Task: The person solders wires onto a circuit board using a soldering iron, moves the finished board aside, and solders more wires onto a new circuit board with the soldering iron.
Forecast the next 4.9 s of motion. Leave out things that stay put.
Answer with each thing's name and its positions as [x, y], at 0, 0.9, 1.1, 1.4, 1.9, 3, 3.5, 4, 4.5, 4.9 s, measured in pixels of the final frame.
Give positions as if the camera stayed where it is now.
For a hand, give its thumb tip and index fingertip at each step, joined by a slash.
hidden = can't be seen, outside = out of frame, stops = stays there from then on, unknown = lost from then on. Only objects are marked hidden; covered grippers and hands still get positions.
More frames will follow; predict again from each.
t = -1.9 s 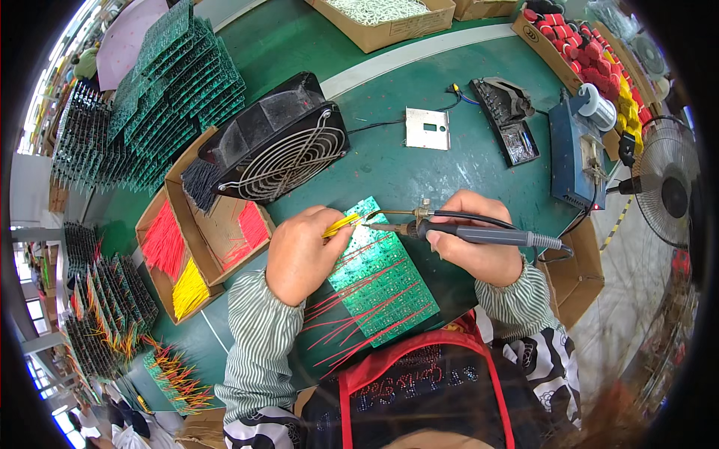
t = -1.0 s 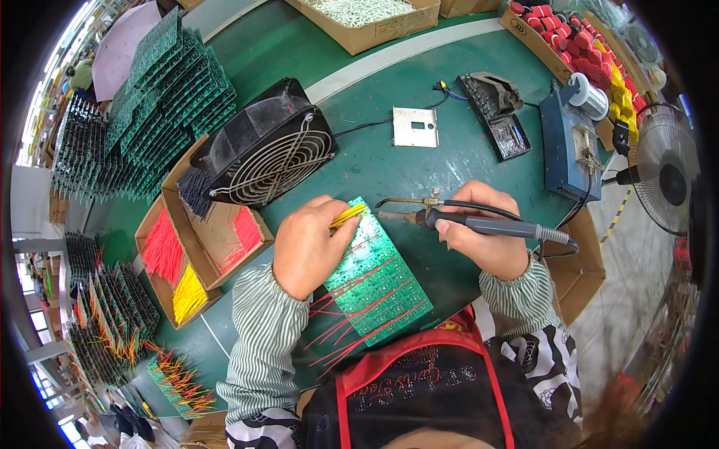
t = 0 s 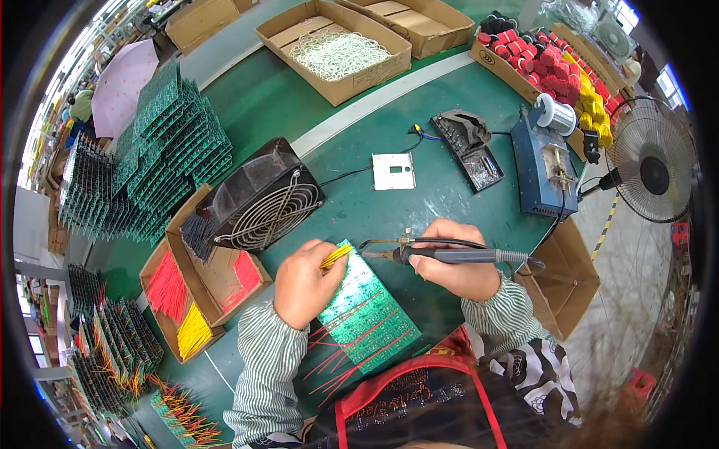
grey soldering iron: [447, 256] [447, 254] [444, 254] [453, 253] [447, 293] [424, 298] [434, 291] [429, 290] [433, 290] [446, 285]
bunch of yellow wires: [334, 256] [332, 255] [334, 254] [334, 254] [255, 313] [303, 308] [318, 302] [315, 300] [320, 299] [270, 289]
left hand: [344, 260]/[335, 257] [343, 260]/[335, 257] [343, 260]/[335, 256] [343, 260]/[334, 257] [265, 316]/[258, 311] [305, 312]/[298, 305] [325, 304]/[317, 300] [326, 301]/[318, 296] [329, 301]/[321, 297] [276, 293]/[270, 290]
right hand: [415, 262]/[423, 253] [417, 259]/[425, 251] [415, 259]/[423, 250] [423, 259]/[432, 250] [419, 298]/[428, 286] [395, 306]/[404, 294] [406, 299]/[415, 287] [402, 297]/[411, 286] [403, 298]/[412, 287] [419, 292]/[428, 281]

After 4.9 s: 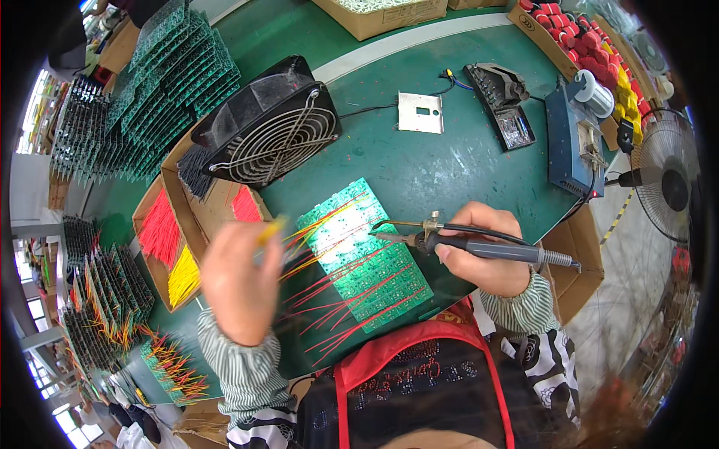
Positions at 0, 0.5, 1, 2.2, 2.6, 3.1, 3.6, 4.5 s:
grey soldering iron: [472, 246] [467, 243] [483, 240] [494, 262] [448, 286] [450, 282] [466, 277] [486, 271]
bunch of yellow wires: [270, 231] [343, 236] [282, 210] [297, 235] [324, 280] [324, 280] [347, 270] [330, 260]
left hand: [277, 237]/[270, 233] [353, 239]/[345, 234] [293, 221]/[286, 217] [304, 243]/[297, 240] [333, 283]/[325, 278] [334, 284]/[327, 280] [351, 277]/[343, 272] [324, 264]/[317, 257]
right hand: [441, 250]/[451, 239] [438, 248]/[447, 235] [454, 243]/[463, 232] [463, 265]/[474, 252] [420, 292]/[432, 281] [422, 288]/[433, 276] [438, 281]/[449, 270] [457, 275]/[467, 263]

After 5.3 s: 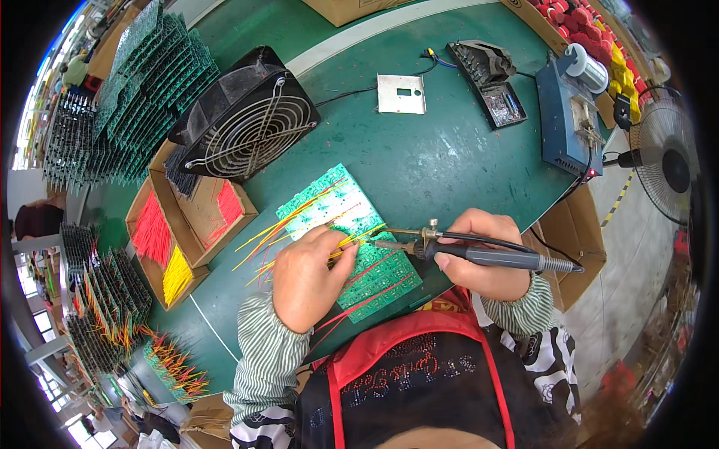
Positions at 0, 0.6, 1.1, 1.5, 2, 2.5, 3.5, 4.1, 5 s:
grey soldering iron: [472, 254] [491, 250] [488, 246] [496, 249] [495, 254] [493, 278] [446, 296] [462, 294] [469, 286]
bunch of yellow wires: [346, 244] [349, 238] [360, 232] [357, 232] [216, 301] [248, 299] [323, 291] [252, 286] [346, 280]
left hand: [353, 250]/[342, 246] [349, 243]/[339, 238] [368, 238]/[358, 234] [361, 240]/[351, 236] [206, 310]/[204, 309] [215, 306]/[214, 307] [335, 292]/[326, 290] [282, 285]/[276, 285] [351, 284]/[345, 281]
right hand: [441, 258]/[452, 246] [462, 253]/[471, 241] [459, 249]/[468, 237] [470, 250]/[479, 238] [468, 258]/[478, 245] [465, 282]/[475, 268] [418, 301]/[429, 288] [435, 299]/[446, 287] [439, 292]/[451, 280]

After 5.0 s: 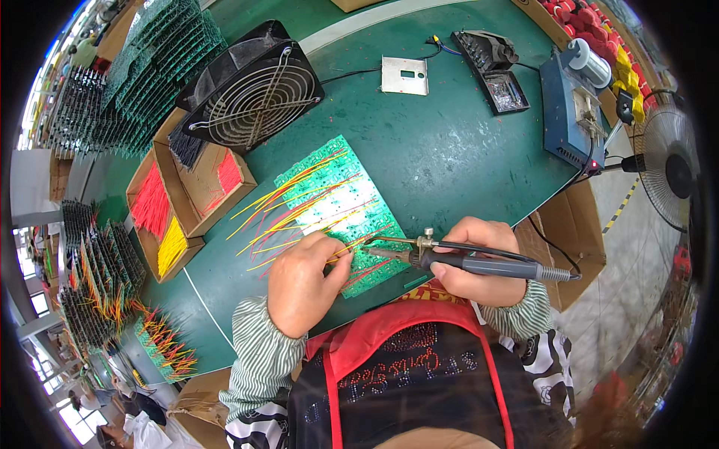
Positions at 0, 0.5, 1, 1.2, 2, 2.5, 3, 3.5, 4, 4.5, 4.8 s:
grey soldering iron: [466, 263] [485, 258] [480, 255] [491, 252] [498, 249] [504, 244] [495, 237] [487, 230] [491, 232] [498, 240] [501, 243]
bunch of yellow wires: [340, 254] [355, 246] [356, 242] [356, 241] [366, 241] [362, 241] hidden hidden hidden hidden hidden
small bunch of yellow wires: hidden hidden hidden hidden hidden hidden hidden [176, 224] [168, 224] [161, 226] [167, 230]
left hand: [346, 258]/[339, 255] [358, 251]/[350, 248] [363, 248]/[356, 245] [357, 246]/[351, 242] [376, 238]/[369, 236] [369, 240]/[363, 237] [173, 235]/[169, 229] [174, 227]/[171, 224] [169, 226]/[166, 223] [160, 221]/[161, 221] [167, 233]/[164, 233]
right hand: [436, 268]/[448, 255] [457, 261]/[469, 248] [452, 259]/[464, 247] [462, 257]/[474, 243] [472, 250]/[481, 238] [479, 247]/[489, 235] [470, 240]/[481, 231] [463, 232]/[472, 223] [467, 235]/[474, 226] [472, 242]/[482, 232] [477, 245]/[487, 235]

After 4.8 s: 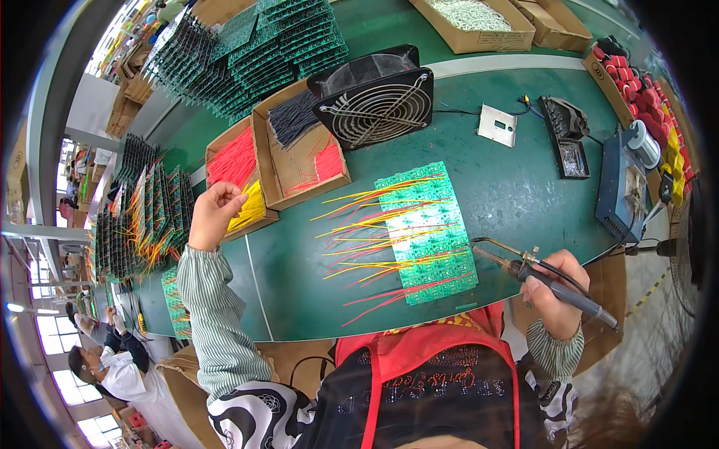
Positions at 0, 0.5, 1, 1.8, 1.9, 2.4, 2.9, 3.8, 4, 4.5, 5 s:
grey soldering iron: [548, 283] [549, 284] [542, 288] [532, 325] [528, 332] [504, 324] [513, 321] [522, 317] [534, 317] [533, 312] [545, 314]
small bunch of yellow wires: [244, 194] [253, 197] [313, 230] [402, 306] [412, 299] [396, 293] [398, 292] [418, 287] [430, 278] [444, 280] [443, 274]
left hand: [243, 196]/[240, 196] [253, 205]/[249, 197] [299, 234]/[293, 231] [391, 309]/[388, 303] [403, 304]/[400, 298] [403, 295]/[396, 292] [400, 294]/[396, 291] [421, 293]/[418, 289] [423, 282]/[420, 279] [438, 287]/[434, 282] [438, 282]/[435, 278]
right hand: [529, 280]/[538, 275] [528, 280]/[537, 274] [522, 287]/[533, 278] [512, 328]/[524, 317] [505, 333]/[518, 322] [479, 321]/[491, 313] [489, 320]/[502, 310] [500, 316]/[511, 307] [513, 316]/[524, 307] [513, 312]/[524, 304] [527, 313]/[538, 304]

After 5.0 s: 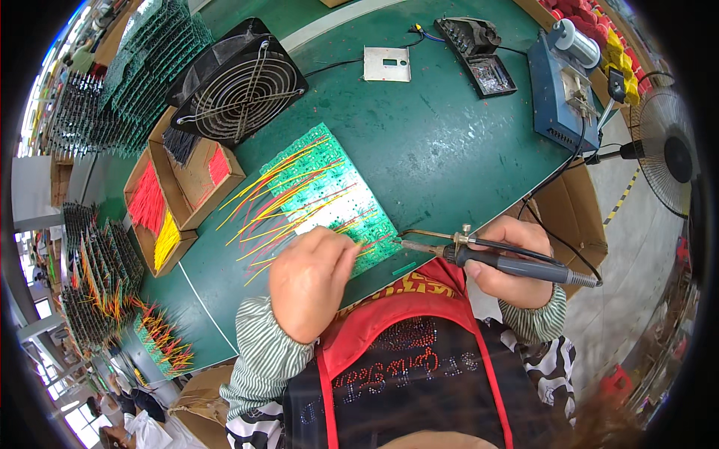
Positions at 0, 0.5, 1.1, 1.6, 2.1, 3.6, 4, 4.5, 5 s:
grey soldering iron: [494, 262] [498, 256] [501, 247] [488, 210] [473, 186] [476, 193] [475, 188] [435, 171] [380, 163]
small bunch of yellow wires: [357, 245] [385, 241] [385, 240] [318, 275] stops
bunch of black wires: hidden hidden hidden hidden hidden hidden [198, 150] [232, 174] [259, 189]
left hand: [357, 254]/[352, 251] [381, 247]/[375, 245] [378, 247]/[372, 245] [212, 261]/[210, 257] [203, 143]/[200, 132] [201, 163]/[199, 163] [186, 168]/[185, 169] [230, 176]/[223, 175] [271, 191]/[264, 188]
right hand: [471, 265]/[482, 251] [473, 260]/[484, 246] [475, 251]/[487, 236] [458, 214]/[469, 203] [444, 187]/[457, 179] [447, 196]/[460, 185] [444, 190]/[457, 182] [401, 181]/[411, 164] [346, 174]/[359, 162]

